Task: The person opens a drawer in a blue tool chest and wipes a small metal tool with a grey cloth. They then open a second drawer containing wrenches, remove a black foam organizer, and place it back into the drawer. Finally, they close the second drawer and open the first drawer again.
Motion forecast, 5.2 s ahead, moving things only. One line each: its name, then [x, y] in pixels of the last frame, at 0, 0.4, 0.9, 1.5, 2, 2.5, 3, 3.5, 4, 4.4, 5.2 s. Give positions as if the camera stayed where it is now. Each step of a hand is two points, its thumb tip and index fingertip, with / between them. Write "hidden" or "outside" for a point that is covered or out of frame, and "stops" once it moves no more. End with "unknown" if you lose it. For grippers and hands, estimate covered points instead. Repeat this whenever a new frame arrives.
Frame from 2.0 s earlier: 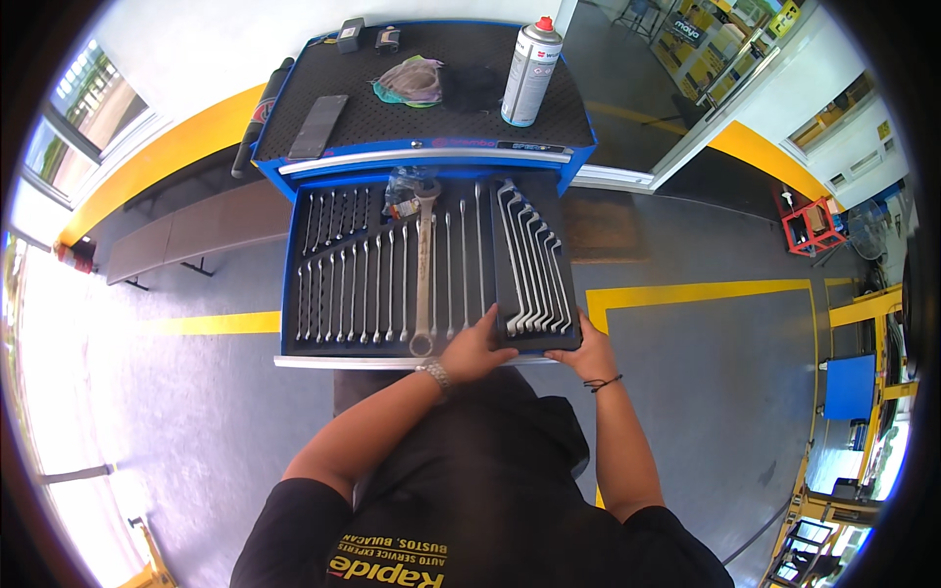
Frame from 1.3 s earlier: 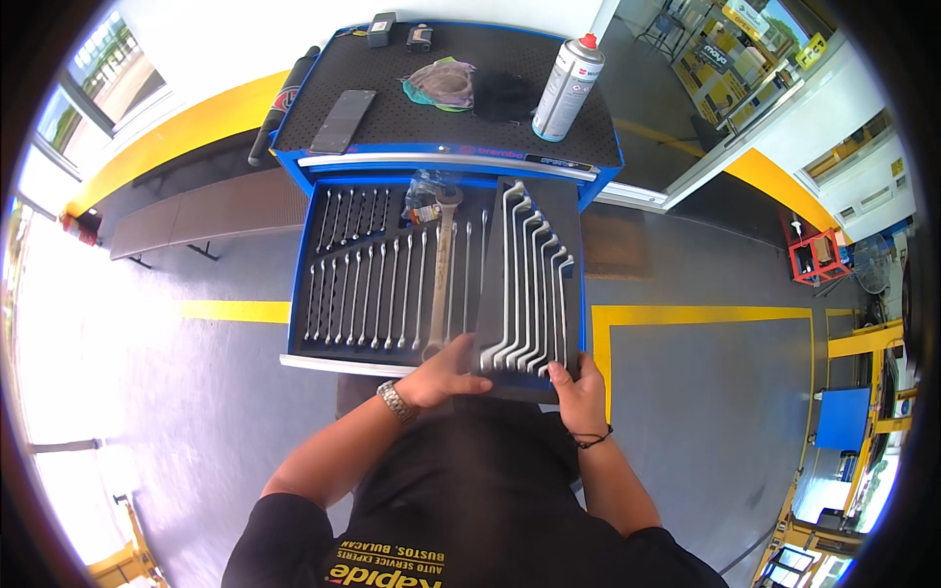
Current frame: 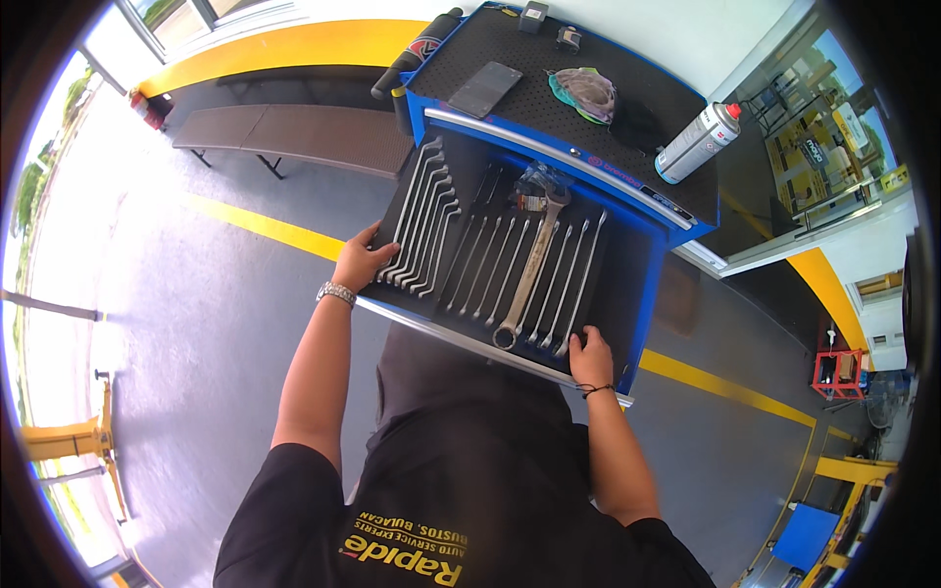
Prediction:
small black foam tray of offset ring wrenches: [429, 223] [428, 225] [429, 222] [424, 225] [418, 219] [419, 223] [428, 226] [437, 230] [463, 238] [432, 223] [419, 224]
large black foam tray of combination wrenches: [518, 265] [523, 256] [524, 267] [512, 265] [510, 261] [541, 278] stops
left hand: [397, 249]/[378, 224] [407, 257]/[385, 221] [404, 250]/[383, 225] [399, 253]/[377, 238] [394, 247]/[377, 235] [390, 248]/[372, 238] [399, 251]/[394, 244] [412, 257]/[413, 239] [439, 268]/[437, 246] [399, 248]/[402, 230] [394, 243]/[385, 217]
right hand: [574, 335]/[584, 329] [574, 332]/[585, 325] [577, 327]/[583, 330] [558, 312]/[575, 335] [555, 293]/[574, 314] [603, 327]/[625, 333] [594, 351]/[621, 340] [631, 342]/[632, 332] [633, 339]/[635, 330] [619, 342]/[635, 339] [620, 342]/[640, 340]

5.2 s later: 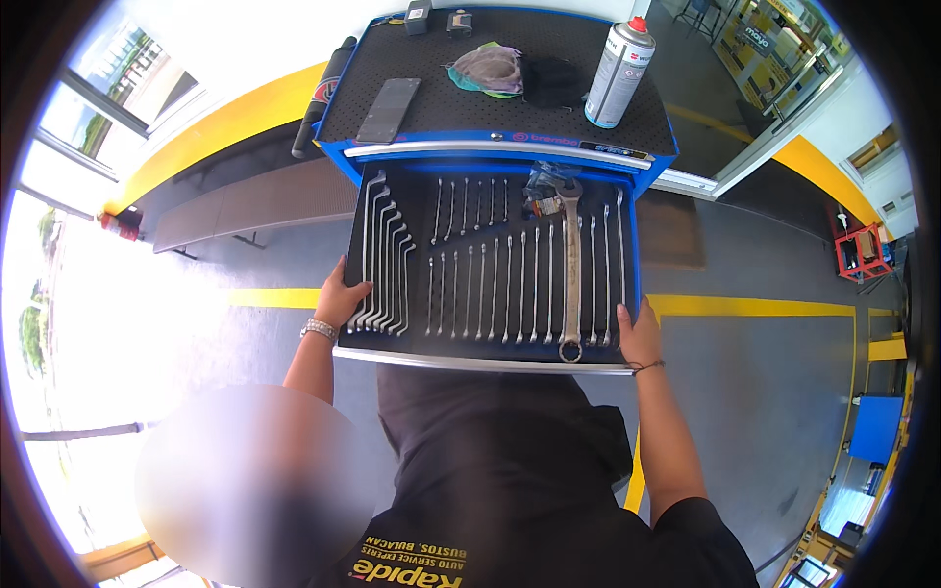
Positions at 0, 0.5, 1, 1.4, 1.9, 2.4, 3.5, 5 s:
left hand: [366, 284]/[353, 262] [355, 268]/[350, 256] [363, 271]/[351, 278] [358, 310]/[351, 310] [367, 201]/[357, 214] [376, 192]/[361, 191] [421, 331]/[425, 256] [413, 321]/[419, 258]
right hand: [620, 306]/[644, 296] [626, 303]/[636, 296] [626, 301]/[641, 292] [626, 304]/[642, 294] [631, 310]/[645, 299] [629, 309]/[648, 299] [628, 308]/[645, 299] [641, 305]/[643, 301]

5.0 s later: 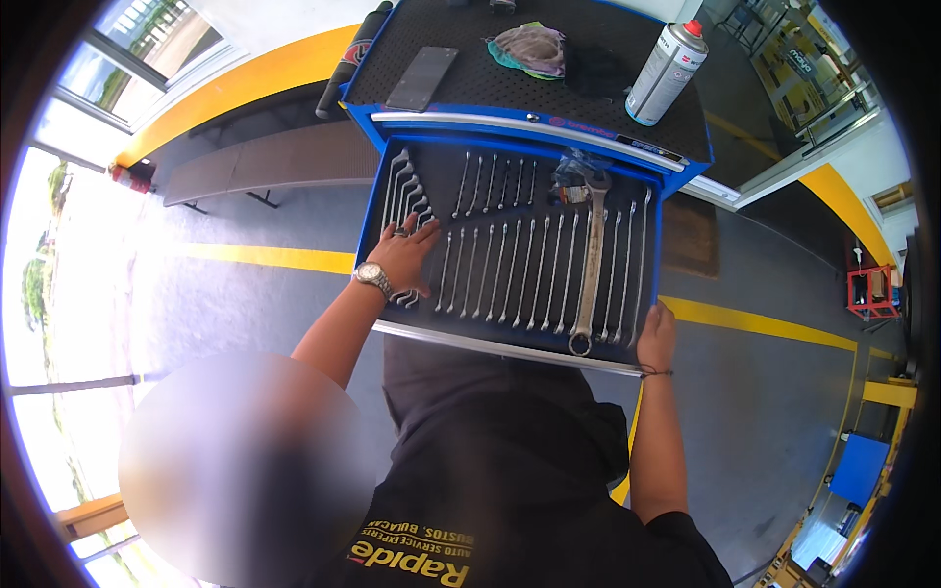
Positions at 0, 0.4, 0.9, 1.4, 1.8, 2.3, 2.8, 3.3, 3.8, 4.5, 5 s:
blue wrench drawer: [510, 245] [510, 245] [510, 245] [510, 245] [510, 245] [510, 245] [504, 240] [517, 213] [511, 173] hidden hidden
blue socket and ratchet drawer: [529, 128] [529, 128] [529, 128] [529, 128] [529, 128] [529, 128] [529, 128] [529, 128] [532, 133] [525, 180] [522, 229]
left hand: [421, 295]/[434, 232] [425, 285]/[443, 226] [432, 262]/[444, 215] [484, 180]/[455, 153] [477, 244]/[453, 209] [477, 330]/[438, 287] [455, 339]/[439, 296] [440, 309]/[426, 272] [463, 248]/[452, 228] outside outside
right hand: [653, 306]/[655, 301] [649, 308]/[657, 303] [649, 311]/[656, 303] [645, 314]/[655, 306] [646, 310]/[657, 304] [650, 304]/[662, 297] [637, 315]/[658, 304] [641, 290]/[662, 297] [677, 164]/[651, 174] [666, 246]/[650, 251] [651, 341]/[662, 348]

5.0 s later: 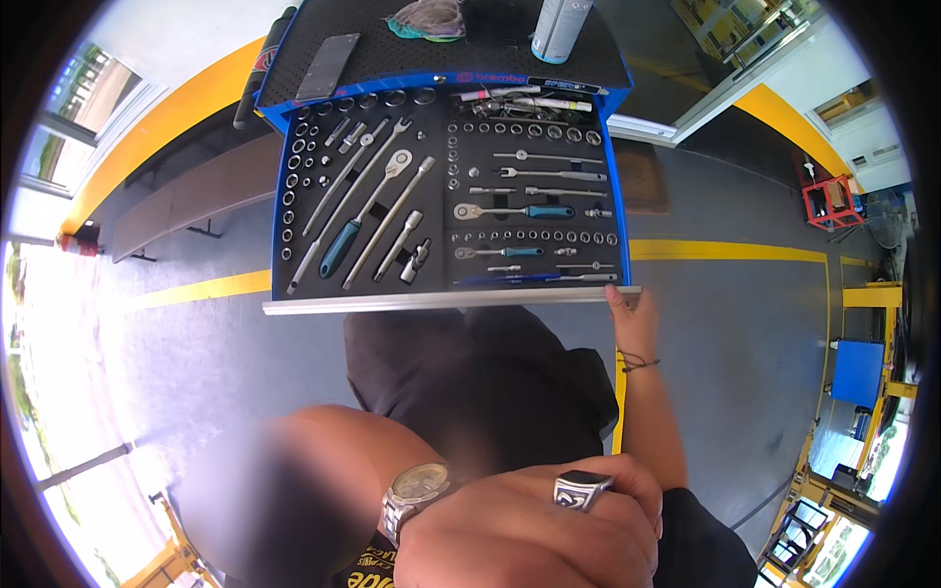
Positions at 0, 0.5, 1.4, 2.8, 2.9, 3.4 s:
blue pen: [509, 279] [509, 279] [509, 279] [344, 217] [323, 205] [309, 218]
left hand: outside [433, 286]/[433, 217] [342, 247]/[319, 228] [347, 245]/[334, 237] [352, 246]/[334, 230] [374, 251]/[358, 237]
right hand: [606, 285]/[621, 290] [608, 273]/[634, 247] [571, 259]/[584, 227] [632, 229]/[628, 218] [627, 230]/[623, 219] [620, 230]/[619, 218]

